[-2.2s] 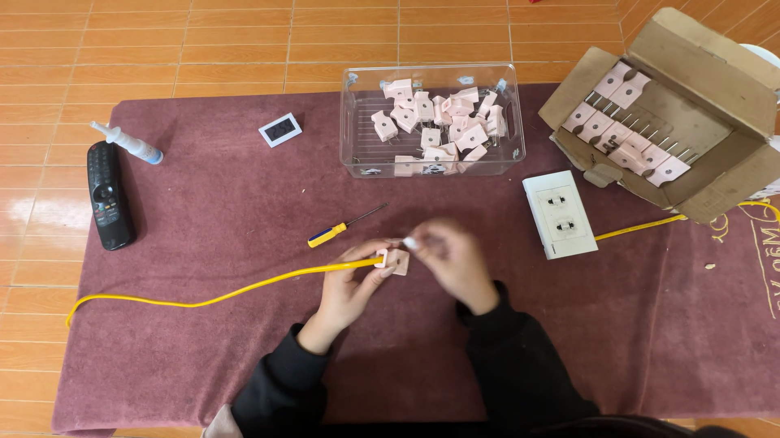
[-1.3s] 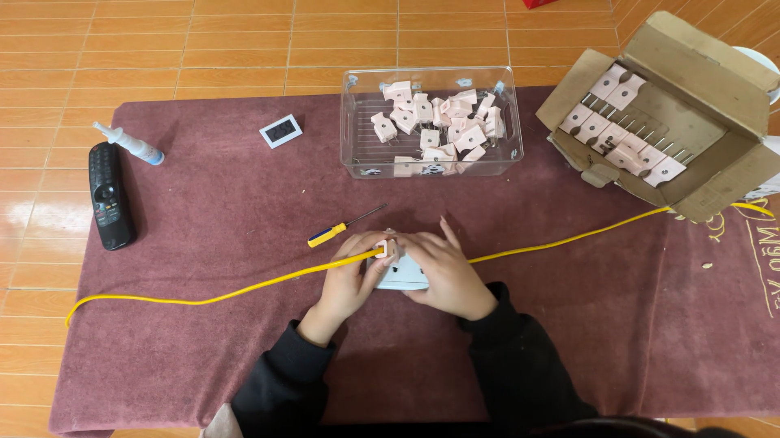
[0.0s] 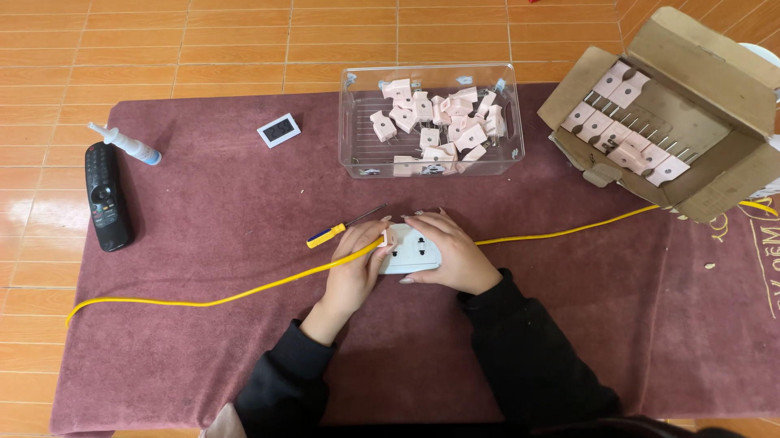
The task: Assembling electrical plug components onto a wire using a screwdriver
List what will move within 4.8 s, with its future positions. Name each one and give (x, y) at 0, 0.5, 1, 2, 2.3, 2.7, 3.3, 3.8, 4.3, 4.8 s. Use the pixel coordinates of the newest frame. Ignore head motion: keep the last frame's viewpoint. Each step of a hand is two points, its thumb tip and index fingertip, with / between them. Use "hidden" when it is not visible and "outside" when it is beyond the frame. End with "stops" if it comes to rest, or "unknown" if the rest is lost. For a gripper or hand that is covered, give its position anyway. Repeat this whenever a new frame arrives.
left hand: (394, 246)/(390, 224) (397, 250)/(394, 227) (400, 266)/(403, 231) (396, 283)/(389, 211) stops

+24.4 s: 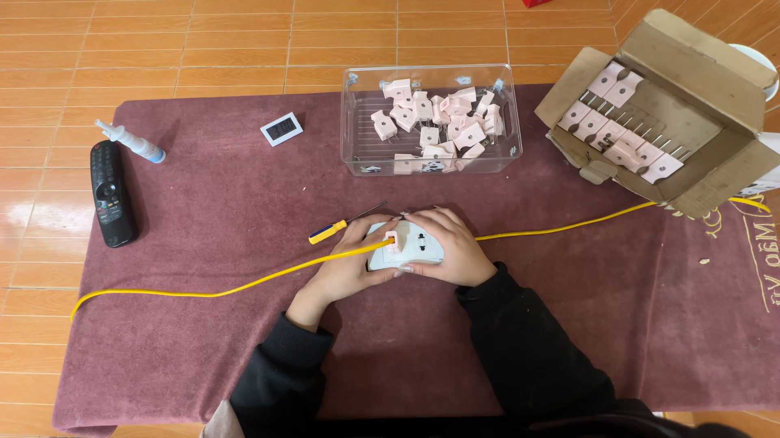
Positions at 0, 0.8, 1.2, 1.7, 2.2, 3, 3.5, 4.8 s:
pink plug with yellow cord: (394, 242) (393, 243) (393, 242) (393, 242) (393, 243) (392, 243) (392, 243) (410, 259)
white socket box with yellow cord: (407, 245) (407, 245) (407, 245) (407, 245) (407, 245) (407, 245) (407, 246) (512, 212)
left hand: (398, 275)/(399, 220) (398, 275)/(398, 219) (398, 275)/(397, 220) (398, 276)/(396, 216) (397, 276)/(391, 210) (398, 275)/(390, 207) (398, 275)/(397, 221) (407, 265)/(420, 236)
right hand: (407, 270)/(407, 217) (406, 270)/(406, 217) (406, 270)/(406, 217) (406, 270)/(407, 217) (405, 270)/(405, 217) (405, 270)/(405, 217) (406, 270)/(406, 217) (422, 235)/(404, 267)

